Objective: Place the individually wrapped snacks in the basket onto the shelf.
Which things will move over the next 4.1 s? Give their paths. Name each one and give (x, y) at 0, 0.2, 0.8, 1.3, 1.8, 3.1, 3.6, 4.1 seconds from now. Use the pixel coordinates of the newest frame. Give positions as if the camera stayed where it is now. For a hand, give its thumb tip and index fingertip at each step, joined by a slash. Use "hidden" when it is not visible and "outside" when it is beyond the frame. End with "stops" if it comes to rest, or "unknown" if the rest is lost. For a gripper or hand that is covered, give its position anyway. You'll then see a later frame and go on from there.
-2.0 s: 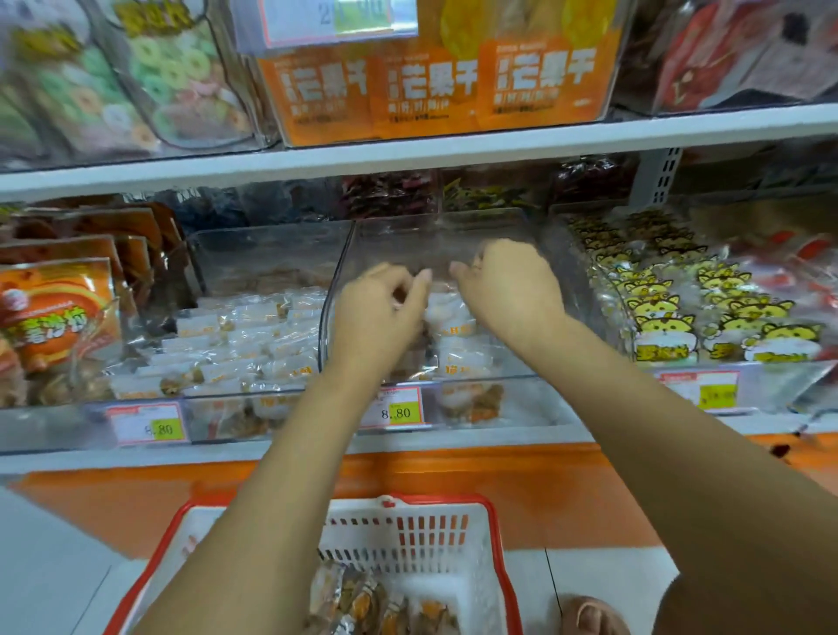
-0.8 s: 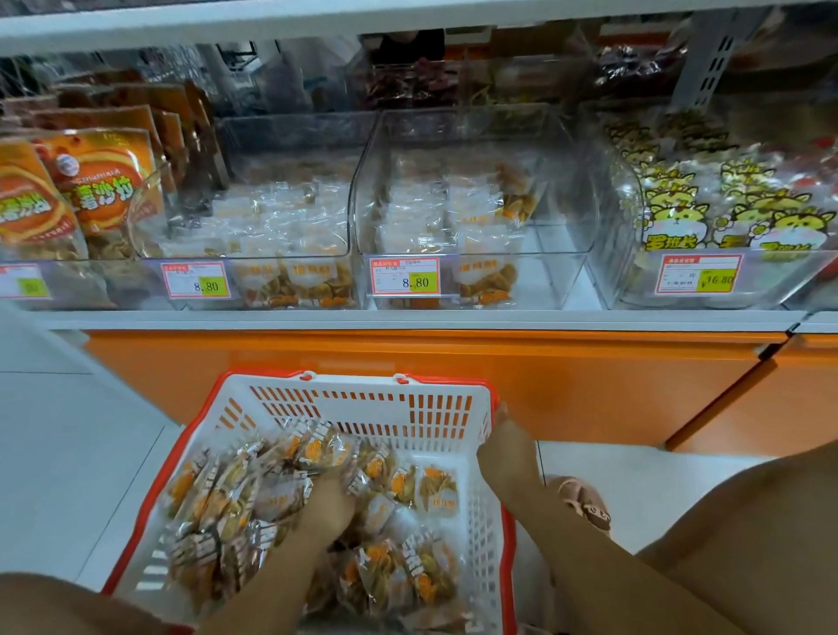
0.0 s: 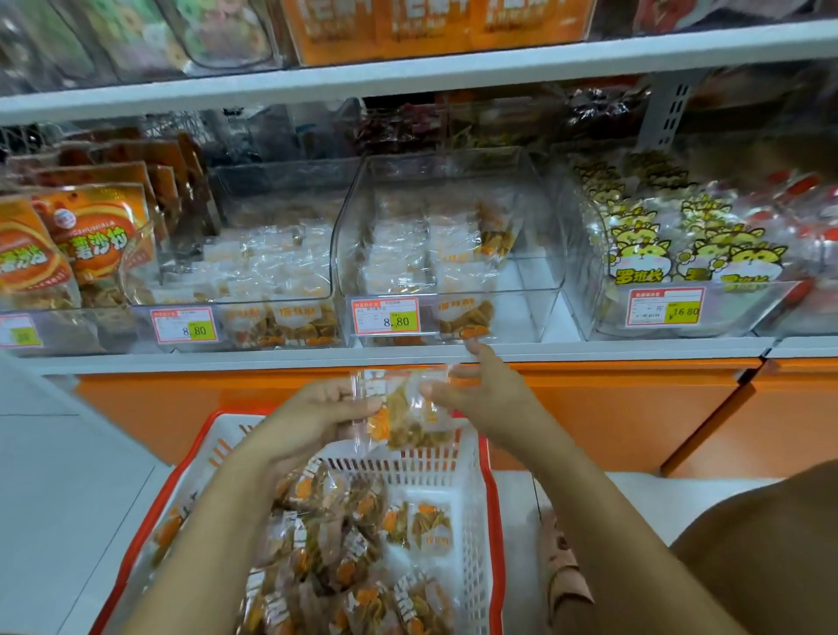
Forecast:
clear snack packet with orange print: (409, 410) (432, 318) (572, 224) (550, 235) (542, 234) (484, 247) (490, 247) (486, 234)
left hand: (390, 415)/(387, 412) (407, 319)/(422, 317) (497, 214)/(498, 212) (506, 234)/(500, 215) (511, 211)/(485, 201) (455, 226)/(451, 211) (459, 221)/(451, 207) (458, 229)/(453, 210)
right hand: (420, 379)/(460, 335) (425, 317)/(429, 310) (562, 205)/(574, 204) (540, 205)/(562, 192) (531, 207)/(552, 202) (486, 249)/(486, 265) (483, 262)/(480, 267) (493, 226)/(487, 245)

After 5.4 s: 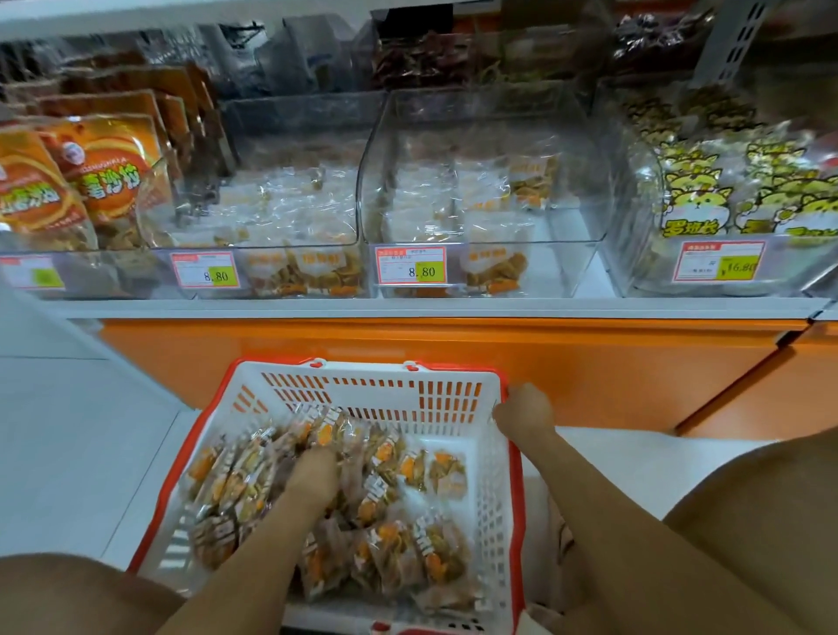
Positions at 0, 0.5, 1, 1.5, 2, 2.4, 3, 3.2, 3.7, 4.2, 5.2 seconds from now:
clear snack packet with orange print: hidden hidden (446, 362) (578, 122) (544, 167) (526, 201) (519, 204) (517, 200) (515, 192) (523, 193) (517, 190)
left hand: (318, 468)/(333, 460) (325, 460)/(341, 448) (434, 358)/(434, 353) (508, 158)/(497, 144) (495, 206)/(494, 177) (496, 206)/(492, 174) (499, 203)/(498, 164) (498, 205)/(497, 169) (495, 206)/(496, 175) (494, 209)/(495, 171) (493, 199)/(496, 180)
right hand: (507, 408)/(502, 417) (499, 408)/(496, 416) (462, 371)/(459, 335) (567, 146)/(584, 133) (549, 134)/(550, 126) (535, 170)/(532, 162) (536, 220)/(540, 231) (532, 211)/(528, 210) (526, 208)/(534, 213) (531, 169)/(534, 173) (531, 188)/(526, 158)

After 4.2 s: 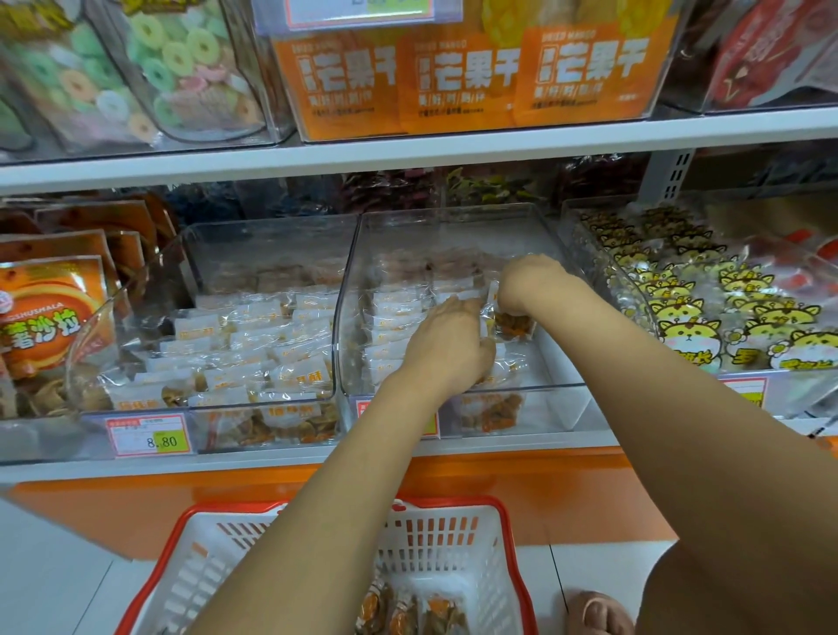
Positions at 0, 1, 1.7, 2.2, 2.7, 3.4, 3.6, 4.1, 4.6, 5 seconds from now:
clear snack packet with orange print: (444, 615) (444, 615) (444, 615) (444, 615) (444, 615) (436, 616) (469, 554) (481, 336) (528, 268) (506, 313)
left hand: (480, 337)/(476, 295) (478, 327)/(478, 303) (404, 526)/(386, 564) outside outside (425, 578)/(427, 606) (457, 532)/(453, 553) (480, 358)/(466, 338) (514, 330)/(483, 291) (487, 334)/(465, 307)
right hand: (513, 293)/(515, 293) (513, 309)/(504, 276) (513, 500)/(531, 524) (502, 547)/(496, 558) (504, 548)/(496, 554) (456, 587)/(452, 524) (459, 604)/(440, 513) (486, 362)/(485, 331) (541, 265)/(549, 244) (529, 299)/(521, 284)

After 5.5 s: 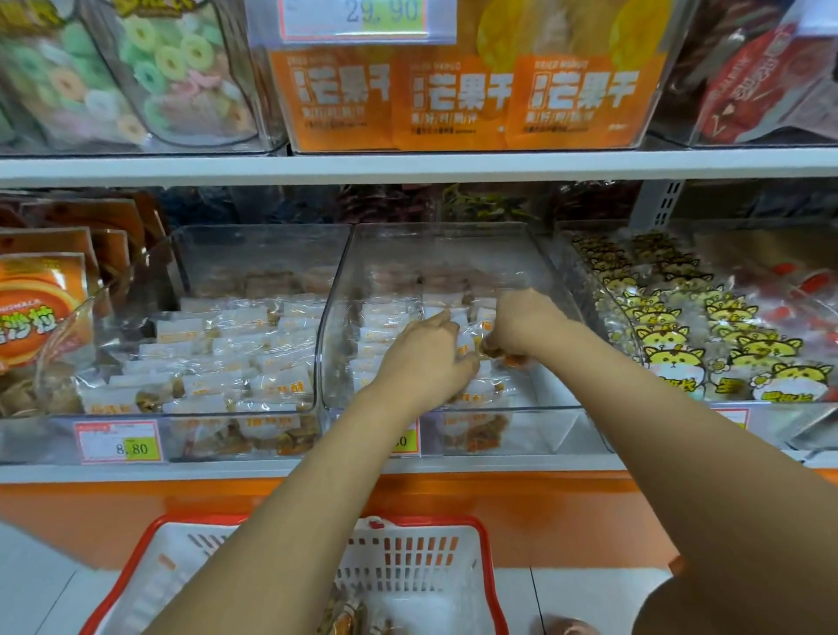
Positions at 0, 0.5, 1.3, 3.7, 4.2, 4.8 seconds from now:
clear snack packet with orange print: (495, 334) (492, 335) (518, 357) (518, 357) (518, 357) hidden
clear snack packet with orange print: outside outside outside (396, 473) (512, 286) (507, 352)
left hand: (473, 352)/(454, 326) (475, 348)/(454, 328) (393, 519)/(371, 567) (371, 492)/(383, 478) (485, 332)/(462, 319) (465, 361)/(456, 357)
right hand: (497, 334)/(511, 339) (502, 344)/(516, 359) (482, 512)/(498, 533) (450, 530)/(472, 509) (518, 302)/(545, 287) (523, 327)/(513, 314)

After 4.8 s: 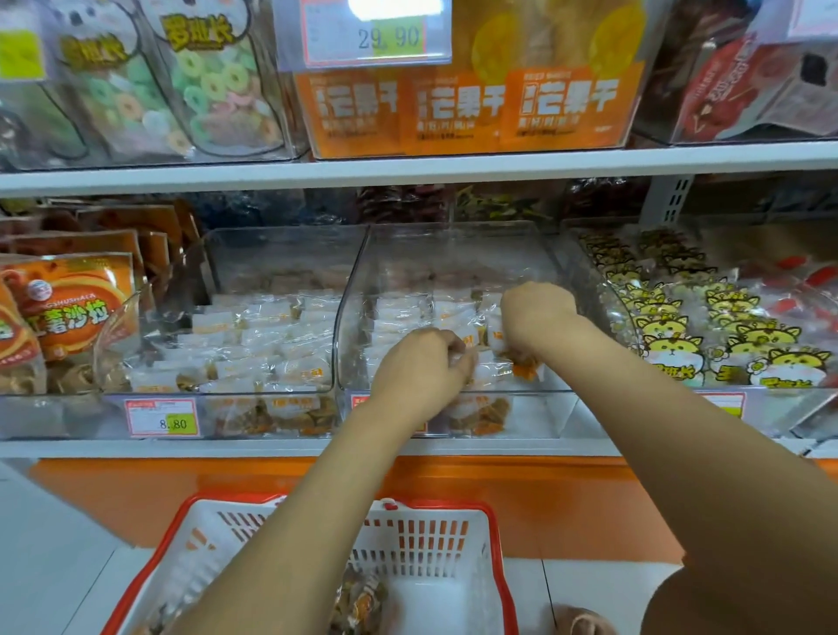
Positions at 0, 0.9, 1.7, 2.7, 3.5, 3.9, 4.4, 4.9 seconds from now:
clear snack packet with orange print: hidden hidden hidden hidden outside (415, 606) (405, 450) (496, 298)
left hand: (471, 349)/(463, 346) (469, 346)/(462, 337) (470, 338)/(462, 331) (361, 600)/(360, 606) (411, 624)/(404, 619) (403, 603)/(391, 604) (375, 495)/(382, 482) (486, 344)/(489, 330)
right hand: (527, 317)/(518, 306) (523, 367)/(524, 371) (531, 320)/(530, 331) (479, 525)/(474, 534) (491, 530)/(479, 535) (482, 522)/(474, 531) (488, 548)/(488, 508) (509, 338)/(513, 321)

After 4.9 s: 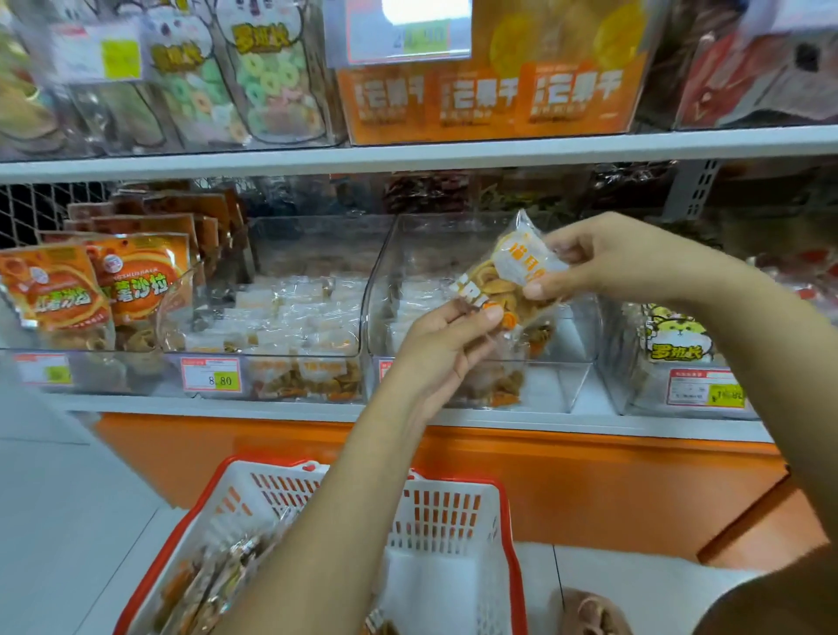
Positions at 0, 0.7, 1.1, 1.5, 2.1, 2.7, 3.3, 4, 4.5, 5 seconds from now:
clear snack packet with orange print: (511, 279) (537, 331) (529, 331) (534, 328) (536, 335) (536, 335) (536, 335) (536, 335) hidden hidden
clear snack packet with orange print: hidden hidden hidden hidden hidden hidden (375, 568) (423, 475) (518, 278) (546, 300)
left hand: (497, 314)/(501, 301) (496, 330)/(499, 332) (487, 324)/(489, 336) (481, 316)/(485, 320) (384, 480)/(372, 516) (381, 598)/(381, 575) (375, 595)/(380, 587) (380, 455)/(378, 452) (451, 295)/(456, 285) (536, 335)/(532, 336)
right hand: (516, 301)/(522, 291) (548, 298)/(539, 291) (547, 307)/(533, 295) (540, 294)/(526, 283) (521, 428)/(539, 436) (497, 517)/(487, 517) (500, 508)/(492, 508) (467, 457)/(480, 479) (511, 293)/(516, 288) (548, 299)/(566, 281)

